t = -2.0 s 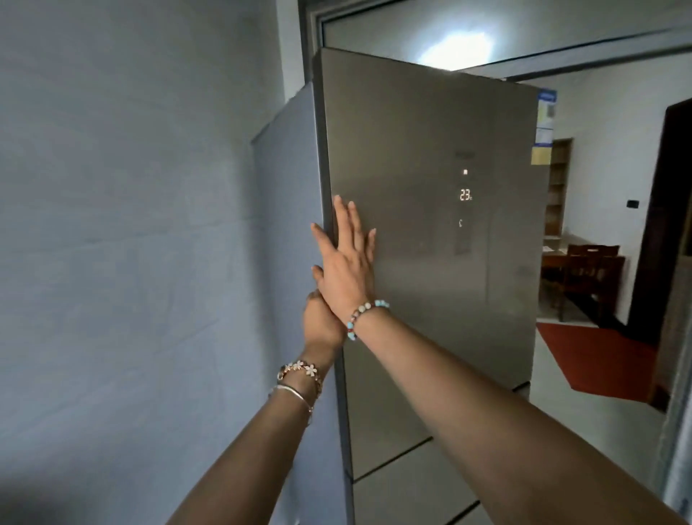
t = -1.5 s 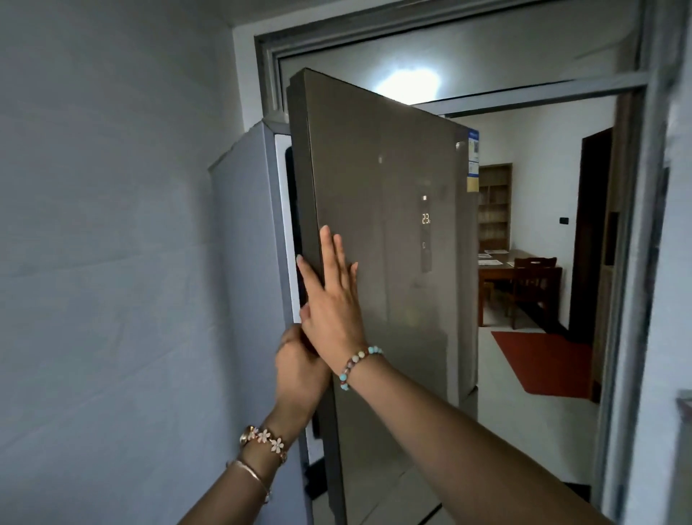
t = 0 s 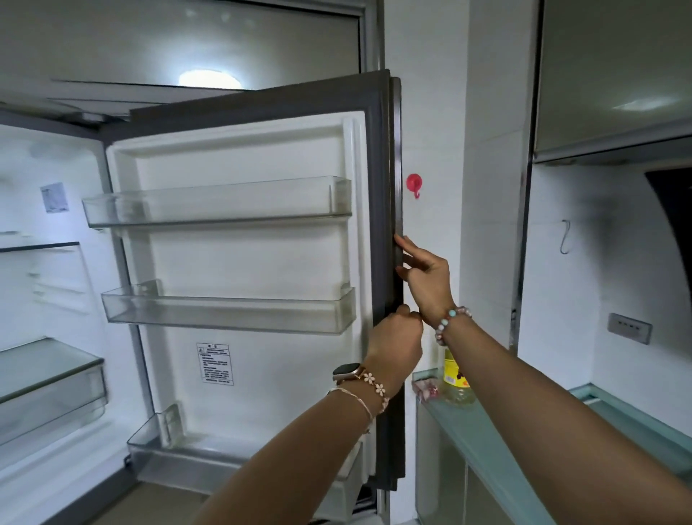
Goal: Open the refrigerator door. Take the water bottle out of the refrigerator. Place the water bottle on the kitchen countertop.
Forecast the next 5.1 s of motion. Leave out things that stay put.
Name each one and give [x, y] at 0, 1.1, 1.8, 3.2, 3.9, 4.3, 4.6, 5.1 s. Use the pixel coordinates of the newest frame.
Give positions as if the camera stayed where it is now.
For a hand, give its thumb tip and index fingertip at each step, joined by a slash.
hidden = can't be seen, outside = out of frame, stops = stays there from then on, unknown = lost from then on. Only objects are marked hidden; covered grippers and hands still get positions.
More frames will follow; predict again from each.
grey-brown upper refrigerator door: [251, 292] [241, 277] stops
left hand: [407, 331]/[410, 321] outside outside outside unknown
right hand: [402, 276]/[397, 240] [2, 332]/outside outside outside unknown

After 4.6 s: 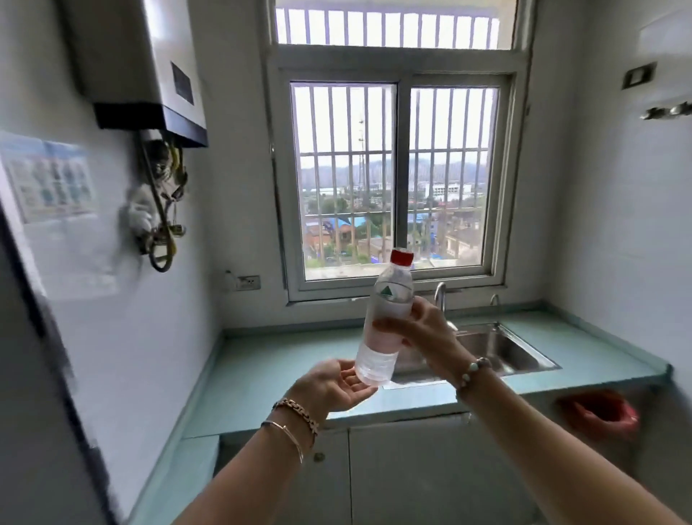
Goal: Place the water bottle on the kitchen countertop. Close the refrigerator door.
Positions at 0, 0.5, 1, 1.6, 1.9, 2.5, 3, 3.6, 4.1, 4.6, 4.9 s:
clear water bottle with red cap: [385, 320] [326, 301] [316, 346] [315, 351] [314, 356] [314, 356] hidden hidden hidden hidden hidden
left hand: [353, 367]/[371, 375] [316, 332]/[326, 333] [314, 373]/[317, 371] [303, 360]/[308, 364] [296, 279]/[303, 284] [328, 216]/[343, 224] [509, 236]/[539, 252] unknown
right hand: [374, 327]/[383, 308] [321, 307]/[327, 298] [311, 349]/[319, 343] [311, 359]/[323, 346] [336, 284]/[337, 287] [380, 219]/[376, 222] [627, 252]/[620, 257] unknown

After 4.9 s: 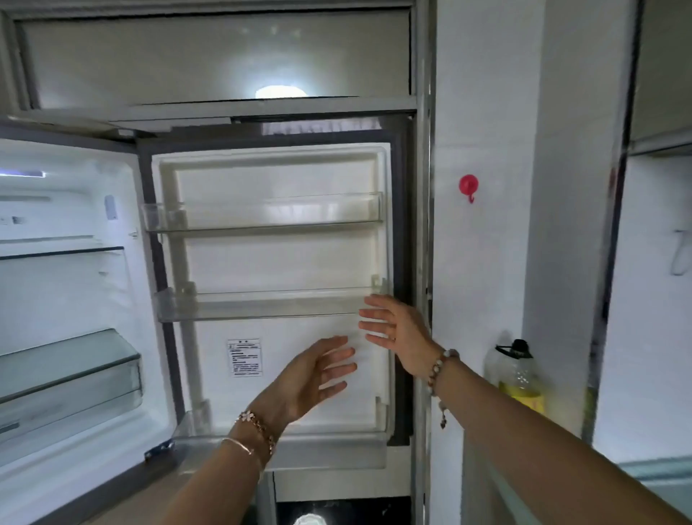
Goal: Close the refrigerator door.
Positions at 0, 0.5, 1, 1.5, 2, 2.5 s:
grey-brown upper refrigerator door: [276, 290] [289, 282] [272, 301] [19, 442] outside outside
left hand: [338, 341]/[350, 341] [395, 334]/[384, 321] [390, 365]/[371, 350] outside/[156, 489] outside outside
right hand: [371, 298]/[362, 305] [404, 271]/[405, 273] [416, 285]/[418, 292] [173, 418]/[232, 406] outside outside

